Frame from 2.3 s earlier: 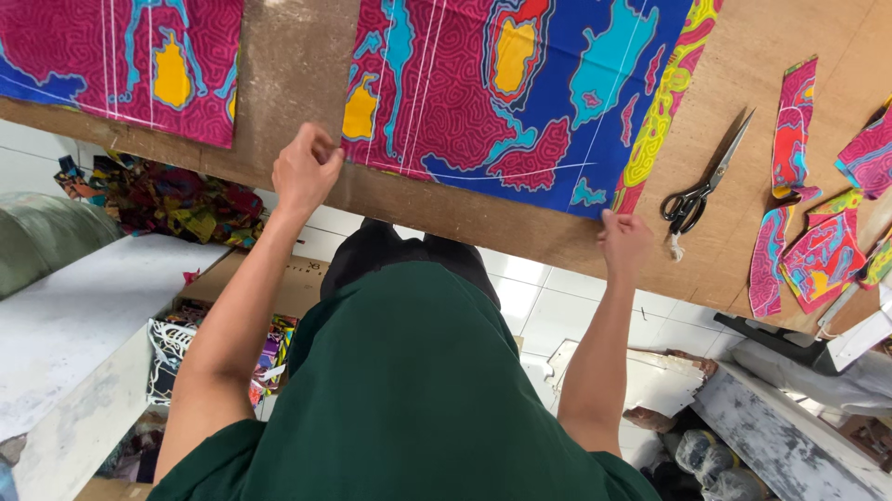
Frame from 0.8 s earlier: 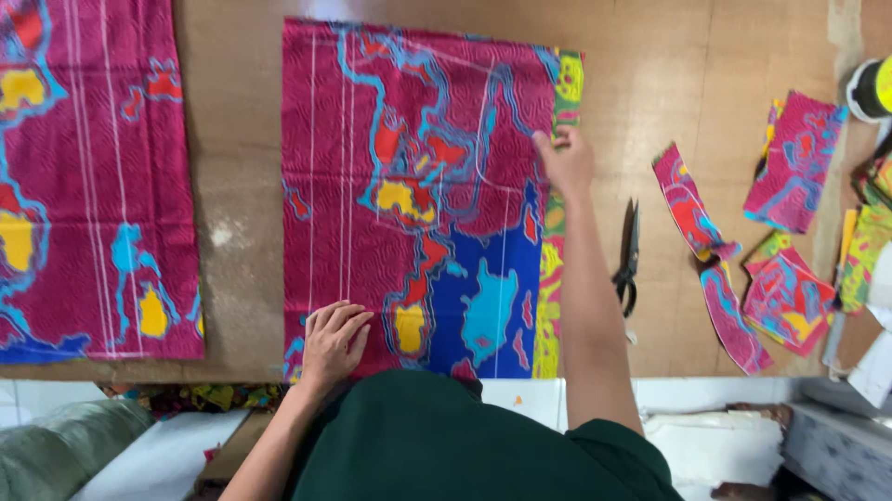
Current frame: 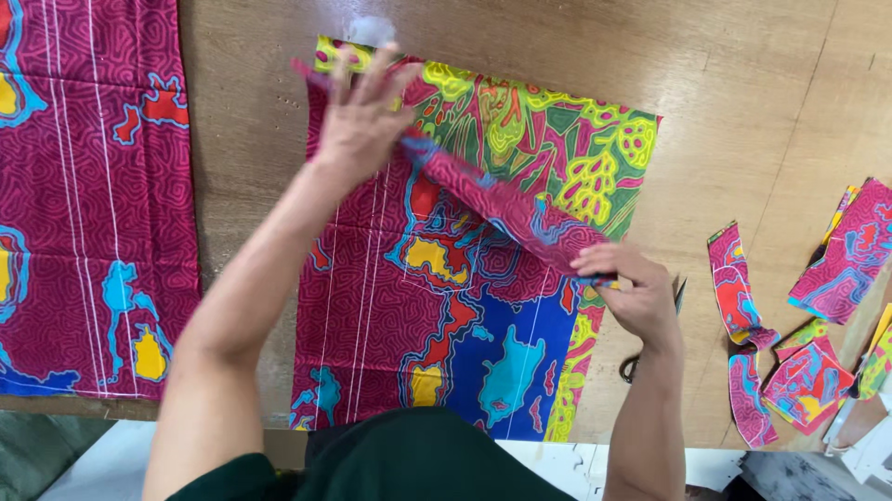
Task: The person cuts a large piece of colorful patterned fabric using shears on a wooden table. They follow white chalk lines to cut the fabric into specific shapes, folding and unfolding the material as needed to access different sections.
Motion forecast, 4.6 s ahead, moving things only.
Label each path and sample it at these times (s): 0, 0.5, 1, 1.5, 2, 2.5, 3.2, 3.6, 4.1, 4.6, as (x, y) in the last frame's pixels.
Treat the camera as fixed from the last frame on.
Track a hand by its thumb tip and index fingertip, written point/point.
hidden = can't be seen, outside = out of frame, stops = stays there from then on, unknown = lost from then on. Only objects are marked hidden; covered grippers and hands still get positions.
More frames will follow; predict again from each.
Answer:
magenta and blue patterned fabric panel: (439, 271) (443, 250) (448, 238) (449, 235) (447, 238) (450, 237) (455, 232) (454, 242) (455, 253) (461, 265)
left hand: (380, 127)/(413, 112) (317, 81)/(323, 72) (327, 70)/(325, 63) (326, 67)/(319, 53) (329, 62)/(317, 38) (329, 67)/(322, 62) (405, 127)/(401, 77) (407, 127)/(403, 76) (404, 133)/(398, 76) (406, 128)/(393, 86)
right hand: (599, 284)/(584, 270) (664, 154)/(666, 145) (632, 120)/(627, 110) (630, 118)/(633, 100) (625, 113)/(640, 92) (629, 127)/(636, 123) (600, 198)/(634, 177) (618, 133)/(646, 137) (614, 142)/(633, 130) (624, 176)/(625, 171)

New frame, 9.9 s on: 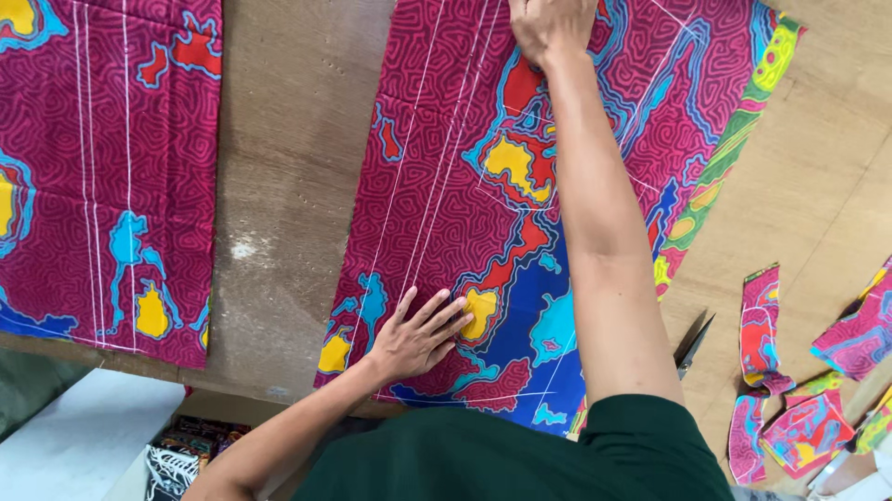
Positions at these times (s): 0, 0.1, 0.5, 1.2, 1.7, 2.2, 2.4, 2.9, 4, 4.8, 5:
black tailor's shears: (693, 345) (693, 345) (693, 345) (671, 334) (573, 384) (397, 433) (383, 441) (370, 431) (359, 413) (368, 381) (369, 365)
left hand: (454, 343)/(470, 312) (452, 326)/(464, 292) (459, 270)/(468, 232) (413, 378)/(415, 365) (353, 343)/(342, 323) (359, 346)/(356, 347) (358, 364)/(356, 365) (357, 379)/(351, 384) stops

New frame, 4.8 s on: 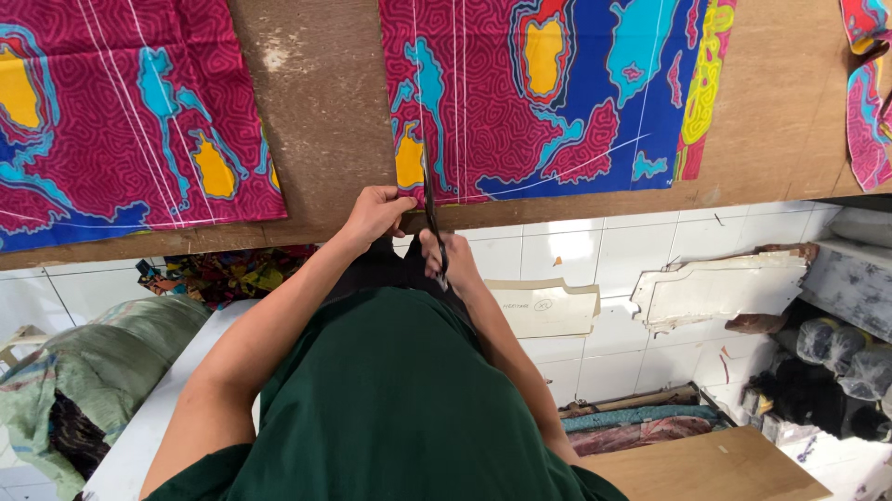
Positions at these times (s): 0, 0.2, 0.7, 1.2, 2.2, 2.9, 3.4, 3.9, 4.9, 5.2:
black tailor's shears: (431, 209) (427, 193) (429, 157) (426, 86) outside outside outside outside outside outside
left hand: (412, 197)/(416, 207) (412, 197)/(416, 207) (411, 197)/(415, 206) (412, 195)/(416, 202) (403, 149)/(387, 145) (394, 67)/(401, 6) (387, 65)/(395, 7) (385, 67)/(394, 10) (384, 57)/outside (385, 59)/(392, 2)
right hand: (423, 230)/(425, 252) (420, 216)/(425, 239) (420, 174)/(422, 203) (418, 116)/(421, 150) (407, 10)/(415, 63) outside outside outside outside outside

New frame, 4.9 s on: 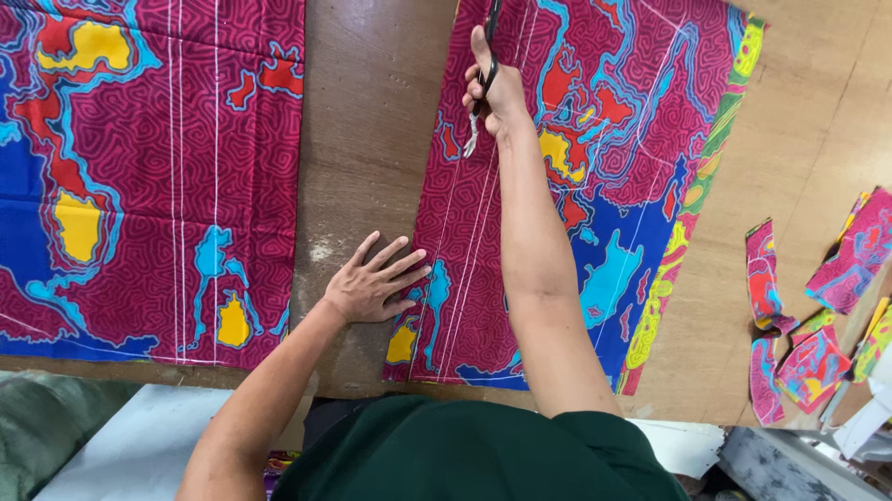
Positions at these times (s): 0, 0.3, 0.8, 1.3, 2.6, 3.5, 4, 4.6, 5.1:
black tailor's shears: (489, 39) (504, 35) (487, 245) (488, 404) (579, 450) (580, 417) (592, 392) (604, 348) (616, 326)
narrow magenta fabric strip: (435, 209) (435, 209) (428, 202) (351, 359) hidden hidden hidden hidden hidden
left hand: (414, 309)/(430, 270) (414, 312)/(430, 273) (399, 291)/(410, 274) (232, 450)/(247, 432) (576, 430)/(571, 428) (580, 393)/(597, 361) (580, 391)/(596, 354) stops
right hand: (483, 35)/(475, 77) (504, 9)/(489, 55) (468, 264)/(472, 284) (478, 424)/(476, 430) (579, 476)/(567, 484) (573, 443)/(565, 457) (585, 417)/(575, 433) (596, 377)/(586, 394) (608, 348)/(594, 366)

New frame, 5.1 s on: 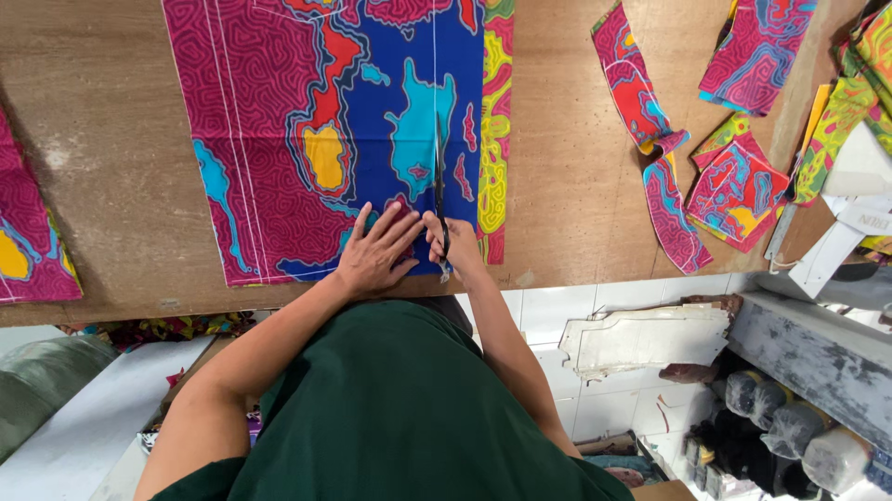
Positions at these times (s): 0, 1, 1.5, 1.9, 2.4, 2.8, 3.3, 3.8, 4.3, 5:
black tailor's shears: (439, 188) (434, 97) (435, 50) (438, 6) outside outside outside outside outside (481, 211)
long blue and yellow-green fabric strip: hidden hidden hidden hidden hidden hidden outside outside (477, 47) (528, 65)
left hand: (415, 262)/(422, 222) (409, 267)/(438, 247) (410, 265)/(438, 243) (411, 265)/(438, 241) (410, 267)/(438, 241) (411, 266)/(438, 240) (410, 267)/(438, 238) (415, 269)/(444, 245) (461, 250)/(484, 212) (355, 218)/(351, 183)
right hand: (429, 213)/(431, 239) (425, 121)/(426, 158) (424, 66)/(428, 108) (426, 15)/(430, 65) outside outside outside outside outside (470, 246)/(476, 255)

